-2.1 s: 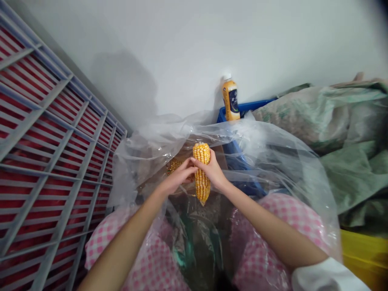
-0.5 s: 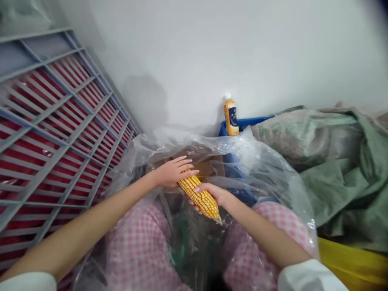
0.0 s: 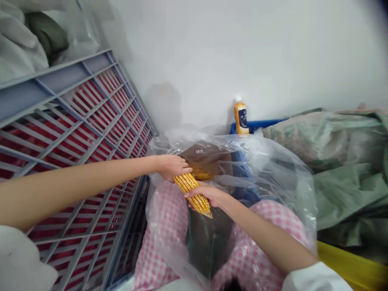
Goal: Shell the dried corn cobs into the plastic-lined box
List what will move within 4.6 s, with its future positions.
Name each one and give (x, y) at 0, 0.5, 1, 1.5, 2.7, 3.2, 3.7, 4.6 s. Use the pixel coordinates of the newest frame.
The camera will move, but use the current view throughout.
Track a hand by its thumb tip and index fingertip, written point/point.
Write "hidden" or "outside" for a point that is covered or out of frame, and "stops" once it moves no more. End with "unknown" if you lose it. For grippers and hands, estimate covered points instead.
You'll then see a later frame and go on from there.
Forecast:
yellow dried corn cob: (192, 192) (187, 197) (182, 190) (184, 195) (193, 166) (238, 180) (231, 186) (228, 207)
clear plastic liner: (224, 194) (224, 194) (224, 194) (224, 194) (224, 194) hidden hidden (195, 186)
left hand: (176, 180)/(186, 175) (171, 186)/(181, 180) (169, 194)/(177, 183) (172, 199)/(179, 185) unknown
right hand: (187, 198)/(185, 190) (183, 198)/(181, 193) (185, 202)/(185, 190) (187, 204)/(186, 189) (196, 187)/(202, 172) (244, 199)/(237, 181) (249, 206)/(238, 189) (237, 219)/(231, 199)

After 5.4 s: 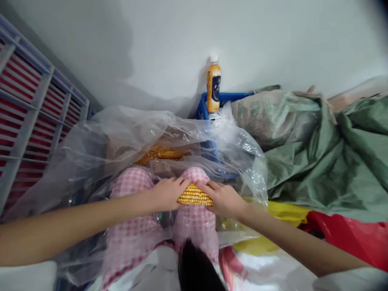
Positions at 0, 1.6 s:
right hand: (206, 207)/(197, 186) (214, 200)/(206, 192)

